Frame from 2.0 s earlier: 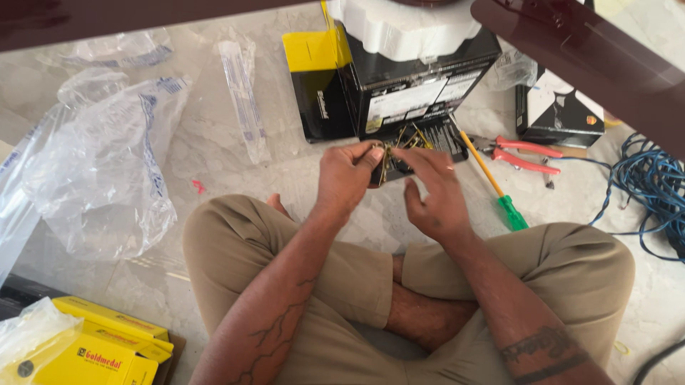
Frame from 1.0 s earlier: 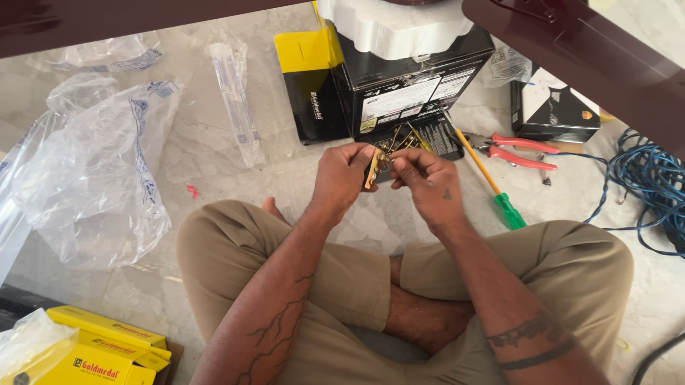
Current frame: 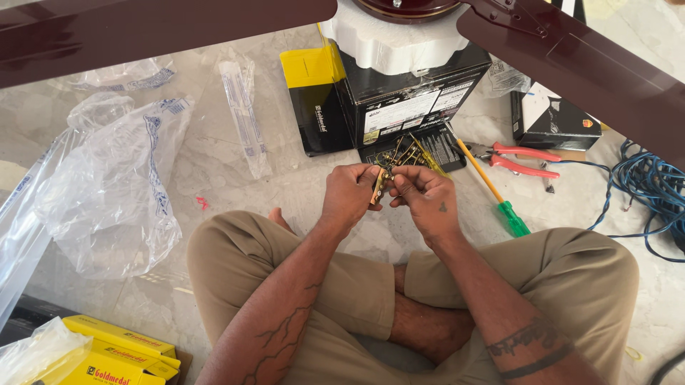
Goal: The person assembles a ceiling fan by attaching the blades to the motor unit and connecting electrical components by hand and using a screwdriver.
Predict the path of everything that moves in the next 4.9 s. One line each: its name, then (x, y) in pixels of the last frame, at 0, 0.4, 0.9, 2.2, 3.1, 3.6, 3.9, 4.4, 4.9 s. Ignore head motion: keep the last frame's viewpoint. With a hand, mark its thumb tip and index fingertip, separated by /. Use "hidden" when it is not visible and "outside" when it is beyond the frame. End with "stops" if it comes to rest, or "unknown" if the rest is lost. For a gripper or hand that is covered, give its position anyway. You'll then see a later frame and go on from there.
small brass clamp with bolts: (380, 185) (381, 187) (381, 182) (390, 186) (394, 168) (385, 160) (389, 163) (391, 167) (392, 168)
left hand: (377, 167)/(385, 176) (380, 168)/(387, 175) (377, 162)/(383, 169) (385, 170)/(394, 173) (388, 152)/(388, 163) (382, 140)/(388, 146) (382, 143)/(388, 147) (386, 148)/(392, 150) (389, 153)/(389, 150)
right hand: (397, 178)/(393, 171) (394, 178)/(394, 186) (411, 203)/(399, 167) (401, 176)/(402, 182) (405, 161)/(405, 153) (399, 147)/(401, 158) (408, 154)/(402, 143) (402, 162)/(407, 153) (403, 152)/(403, 174)

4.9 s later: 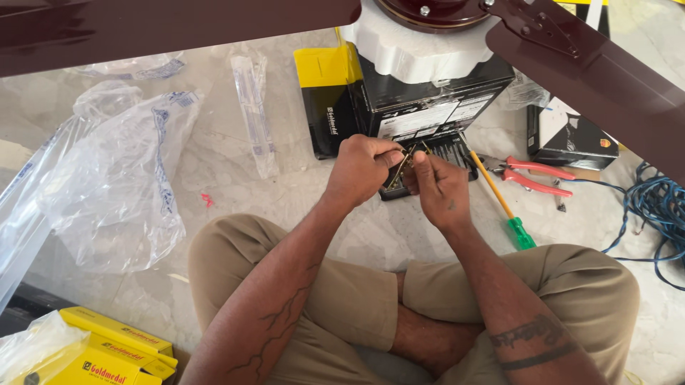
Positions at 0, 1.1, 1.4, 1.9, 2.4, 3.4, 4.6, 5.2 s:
small brass clamp with bolts: (401, 168) (371, 145) (374, 152) (387, 161) (409, 168) (411, 161) (414, 145) (430, 140)
left hand: (400, 153)/(400, 149) (376, 126)/(374, 128) (386, 137)/(379, 137) (397, 146)/(394, 155) (409, 152)/(405, 165) (408, 143)/(406, 155) (418, 143)/(415, 143) (428, 150)/(424, 138)
right hand: (414, 153)/(413, 175) (350, 214)/(357, 210) (356, 220)/(364, 213) (414, 195)/(405, 187) (426, 156)/(422, 148) (428, 151)/(421, 149) (427, 147)/(427, 136) (441, 141)/(439, 134)

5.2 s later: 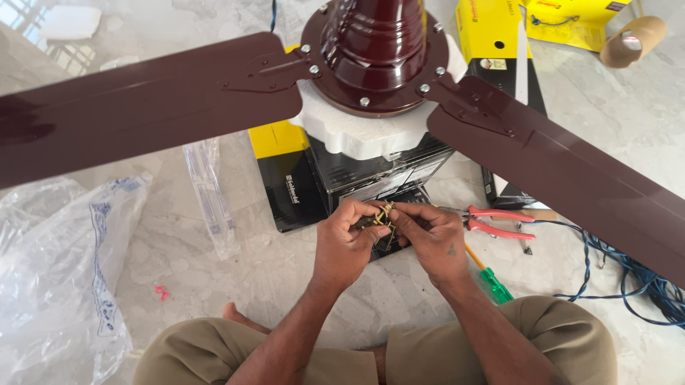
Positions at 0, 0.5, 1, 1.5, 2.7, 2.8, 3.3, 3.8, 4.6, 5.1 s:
small brass clamp with bolts: (382, 215) (378, 212) (378, 212) (377, 214) (380, 218) (382, 219) (382, 220) (384, 220) (370, 223) (369, 230)
left hand: (383, 227)/(376, 216) (382, 225)/(374, 212) (384, 223)/(375, 210) (380, 220)/(375, 209) (378, 224)/(382, 210) (375, 224)/(382, 213) (375, 223)/(378, 213) (382, 226)/(378, 215) (367, 218)/(369, 200) (362, 210)/(376, 211)
right hand: (393, 215)/(390, 207) (394, 215)/(387, 207) (398, 210)/(389, 212) (397, 212)/(390, 213) (398, 220)/(400, 205) (398, 221)/(399, 205) (403, 216)/(404, 206) (394, 222)/(398, 197) (381, 215)/(386, 230) (377, 229)/(372, 210)

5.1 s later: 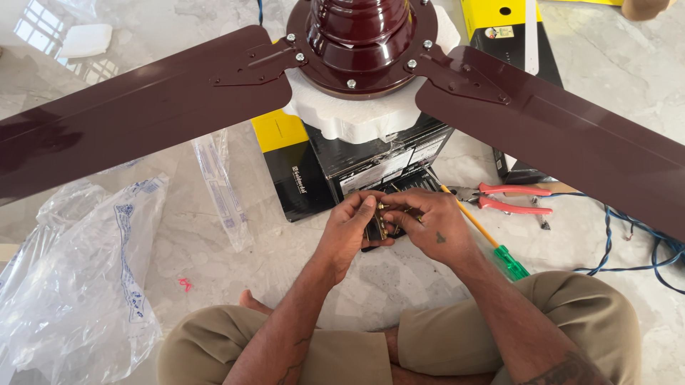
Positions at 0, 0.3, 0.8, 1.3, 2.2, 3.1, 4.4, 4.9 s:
small brass clamp with bolts: (379, 217) (381, 218) (380, 219) (383, 218) (377, 227) (381, 222) (363, 218) (364, 222)
green-handled screwdriver with yellow shaft: (483, 231) (483, 231) (483, 231) (483, 231) (483, 231) (483, 231) (445, 231) (479, 217)
left hand: (372, 197)/(386, 199) (376, 200)/(389, 202) (371, 198)/(386, 200) (379, 203)/(387, 200) (377, 206)/(385, 216) (382, 204)/(385, 216) (367, 220)/(359, 209) (369, 226)/(353, 218)
right hand: (386, 216)/(381, 197) (389, 212)/(386, 193) (394, 217)/(388, 208) (390, 209)/(388, 213) (387, 230)/(380, 208) (389, 217)/(387, 211) (460, 241)/(453, 234) (464, 225)/(466, 216)

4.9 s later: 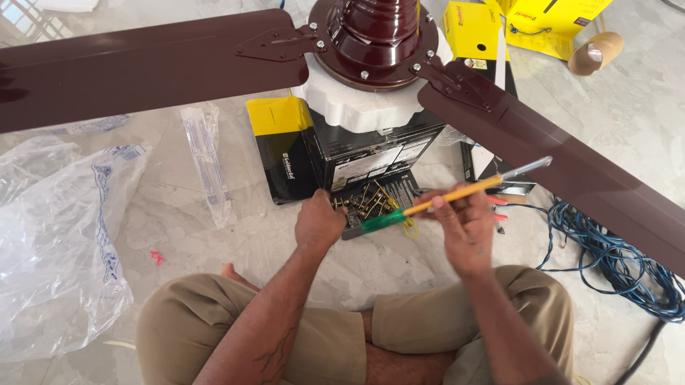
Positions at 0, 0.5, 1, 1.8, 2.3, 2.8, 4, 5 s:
green-handled screwdriver with yellow shaft: (444, 199) (390, 201) (376, 195) stops
large clear plastic bag with blue print: (70, 248) (70, 248) (70, 248) (305, 239) (233, 133) (245, 179) (270, 204) (169, 245)
long wide clear plastic sleeve: hidden outside outside outside (22, 323) (50, 216) (322, 175) hidden
narrow clear plastic sleeve: (208, 166) (208, 166) (208, 166) (208, 166) (208, 166) hidden hidden (271, 242)
left hand: (344, 209)/(329, 201) (359, 207)/(346, 191) (135, 246)/(40, 213) (210, 245)/(212, 213) (134, 287)/(130, 257) (112, 174)/(48, 166) (231, 208)/(226, 190) (164, 275)/(151, 277)
right hand: (432, 203)/(433, 196) (397, 206)/(401, 195) (379, 201)/(382, 199) (298, 239)/(284, 220) (224, 154)/(206, 116) (235, 207)/(225, 183) (200, 226)/(205, 192) (266, 208)/(254, 201)

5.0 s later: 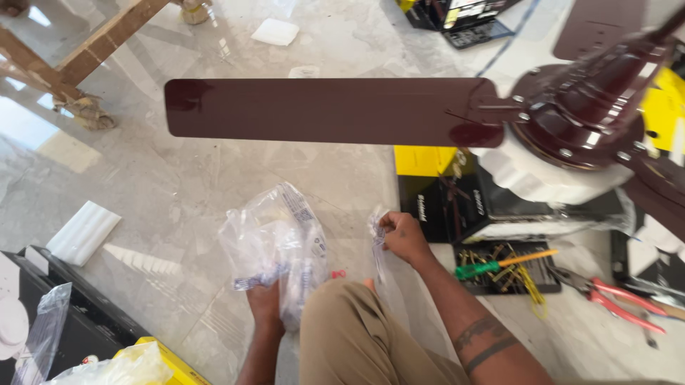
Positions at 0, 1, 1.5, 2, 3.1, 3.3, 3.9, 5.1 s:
large clear plastic bag with blue print: (276, 246) (507, 306) (534, 332) (489, 336) (509, 360) (538, 345) (498, 307) (511, 313)
narrow clear plastic sleeve: (387, 267) outside outside outside hidden hidden hidden hidden
left hand: (283, 272)/(270, 271) (510, 330)/(509, 308) (503, 315)/(501, 292) (501, 334)/(505, 311) (501, 349)/(512, 343) (505, 305)/(501, 271) (526, 299)/(502, 298) (589, 356)/(546, 321)
right hand: (386, 233)/(376, 224) (551, 340)/(554, 332) (544, 334)/(551, 312) (545, 344)/(544, 308) (525, 348)/(533, 322) (550, 324)/(544, 302) (579, 323)/(563, 291) (564, 334)/(539, 322)

